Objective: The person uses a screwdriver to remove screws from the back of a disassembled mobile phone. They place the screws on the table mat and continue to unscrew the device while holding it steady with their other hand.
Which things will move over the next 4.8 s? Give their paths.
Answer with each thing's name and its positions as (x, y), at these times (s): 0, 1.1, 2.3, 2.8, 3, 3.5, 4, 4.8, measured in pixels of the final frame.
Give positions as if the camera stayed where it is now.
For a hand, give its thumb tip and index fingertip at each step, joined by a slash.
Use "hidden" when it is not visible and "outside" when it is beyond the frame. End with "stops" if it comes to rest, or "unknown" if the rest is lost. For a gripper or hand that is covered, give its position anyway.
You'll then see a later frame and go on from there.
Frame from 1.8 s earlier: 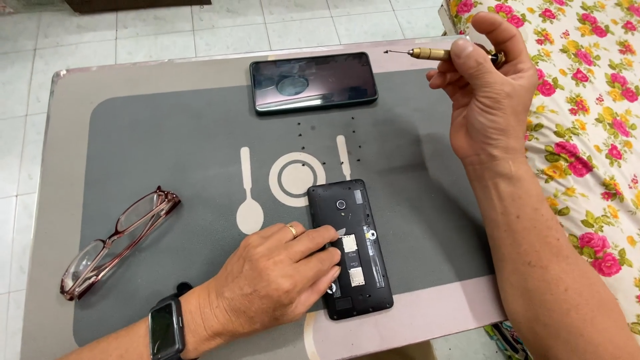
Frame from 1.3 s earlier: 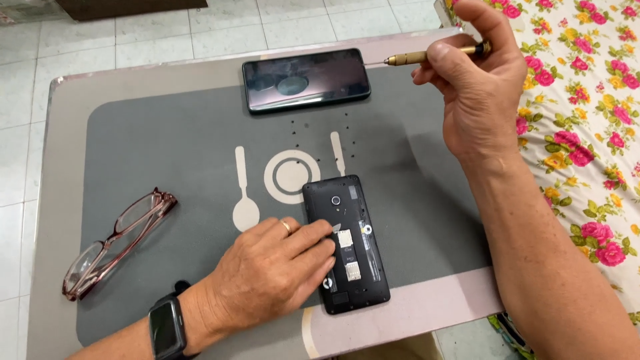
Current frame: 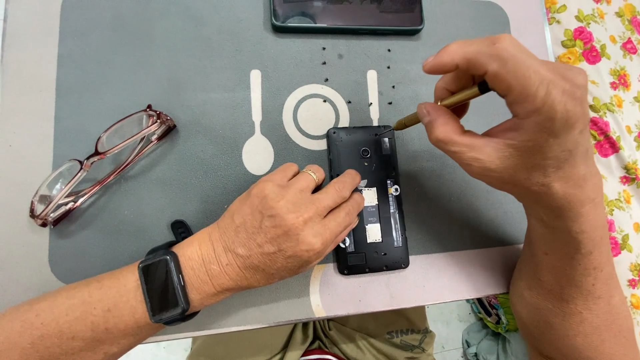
gold precision screwdriver: (438, 107) (428, 114) (406, 103) (414, 104) (419, 101) (412, 106) stops
left hand: (352, 203)/(341, 203) (354, 204)/(345, 202) (357, 210)/(354, 198) (354, 206)/(347, 202) (355, 206)/(347, 202) (344, 204)/(355, 202) stops
right hand: (433, 102)/(434, 71) (418, 108)/(409, 88) (406, 104)/(366, 81) (395, 93)/(384, 75) (389, 91)/(394, 73) (408, 102)/(373, 80) (391, 96)/(380, 86) (406, 106)/(376, 82)

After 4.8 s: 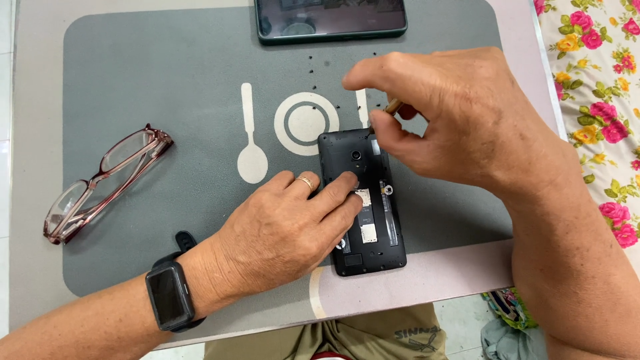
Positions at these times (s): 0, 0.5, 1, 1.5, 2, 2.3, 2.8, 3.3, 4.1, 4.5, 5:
left hand: (336, 207)/(347, 203) (342, 208)/(348, 204) (342, 209)/(350, 200) (344, 214)/(353, 196) (347, 212)/(354, 196) (347, 212)/(354, 196) (346, 207)/(347, 201) (333, 201)/(342, 205) (329, 201)/(344, 204) (325, 201)/(346, 200) (333, 202)/(344, 204)
right hand: (390, 106)/(356, 85) (381, 97)/(362, 78) (392, 108)/(354, 82) (388, 105)/(354, 84) (386, 107)/(357, 86) (383, 96)/(391, 105) (387, 86)/(380, 85) (388, 81)/(381, 85) (406, 96)/(367, 83) (409, 92)/(372, 84) (396, 88)/(376, 77)

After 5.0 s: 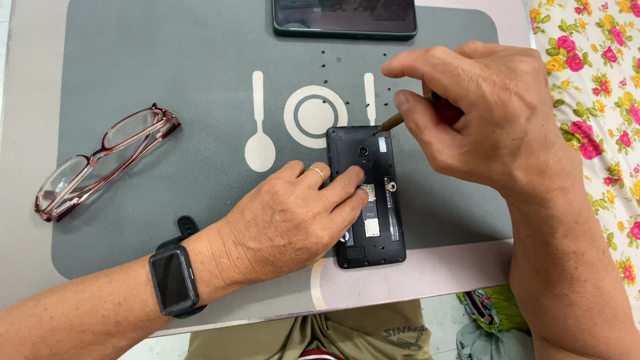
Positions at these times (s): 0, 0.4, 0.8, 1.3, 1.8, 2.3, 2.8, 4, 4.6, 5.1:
left hand: (338, 197)/(349, 199) (336, 197)/(349, 198) (339, 198)/(349, 199) (337, 198)/(347, 199) (338, 198)/(346, 199) (343, 204)/(353, 196) (356, 212)/(360, 194) (357, 206)/(362, 189) stops
right hand: (408, 89)/(391, 76) (412, 92)/(388, 78) (395, 98)/(382, 75) (394, 92)/(386, 71) (404, 106)/(375, 66) (383, 104)/(385, 73) (401, 104)/(377, 71) (410, 110)/(370, 77) (394, 99)/(384, 69) (403, 100)/(372, 65)

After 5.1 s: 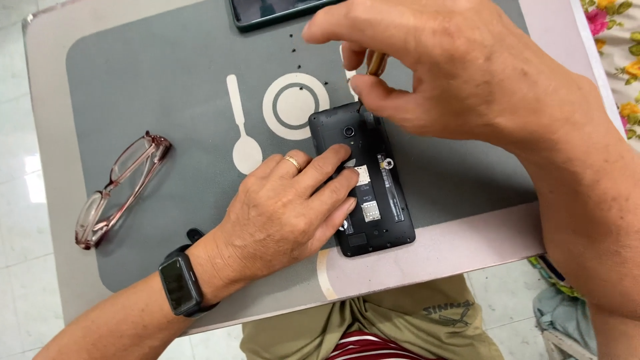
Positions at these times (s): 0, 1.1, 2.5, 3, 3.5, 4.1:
gold precision screwdriver: (375, 66) (372, 90) (386, 65) (382, 68) (373, 76) (366, 80)
right hand: (372, 67)/(320, 40) (381, 80)/(334, 64) (363, 62)/(341, 43) (348, 64)/(342, 44) (358, 63)/(332, 55) (379, 83)/(311, 54)

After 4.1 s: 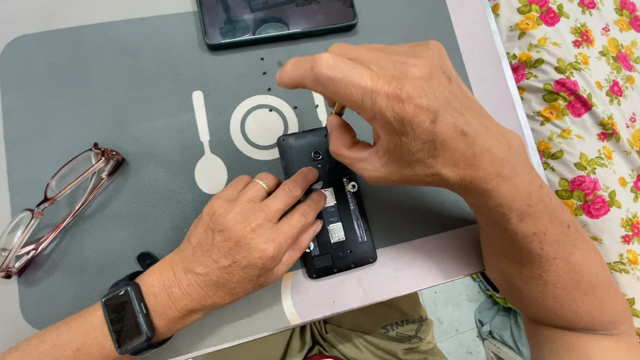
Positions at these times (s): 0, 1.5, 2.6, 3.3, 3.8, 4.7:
gold precision screwdriver: (338, 109) (350, 106) (348, 104) (351, 100) (371, 88) (366, 97)
left hand: (320, 219)/(319, 195) (320, 219)/(317, 198) (305, 227)/(322, 200) (308, 224)/(317, 204) (311, 214)/(317, 200) (312, 222)/(319, 198)
right hand: (349, 113)/(288, 81) (312, 98)/(312, 79) (319, 97)/(305, 75) (328, 98)/(308, 71) (352, 81)/(331, 45) (338, 87)/(335, 71)

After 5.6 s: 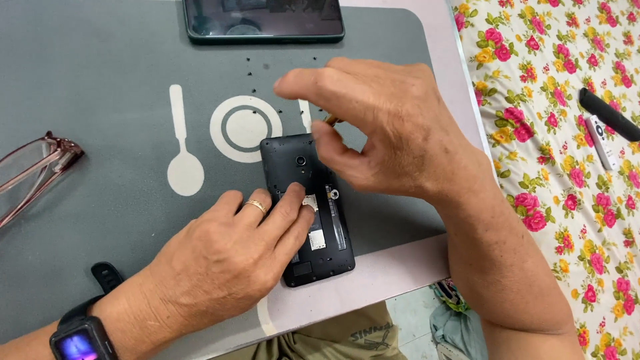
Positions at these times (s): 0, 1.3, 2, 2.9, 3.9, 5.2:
gold precision screwdriver: (331, 119) (348, 103) (315, 94) (322, 81) (331, 80) (327, 78)
left hand: (284, 237)/(305, 206) (308, 234)/(309, 204) (309, 234)/(309, 205) (357, 297)/(326, 217) (340, 287)/(324, 209) (332, 284)/(323, 205)
right hand: (329, 114)/(284, 90) (345, 93)/(299, 70) (313, 68)/(296, 43) (322, 70)/(310, 43) (334, 51)/(320, 46) (312, 42)/(317, 47)

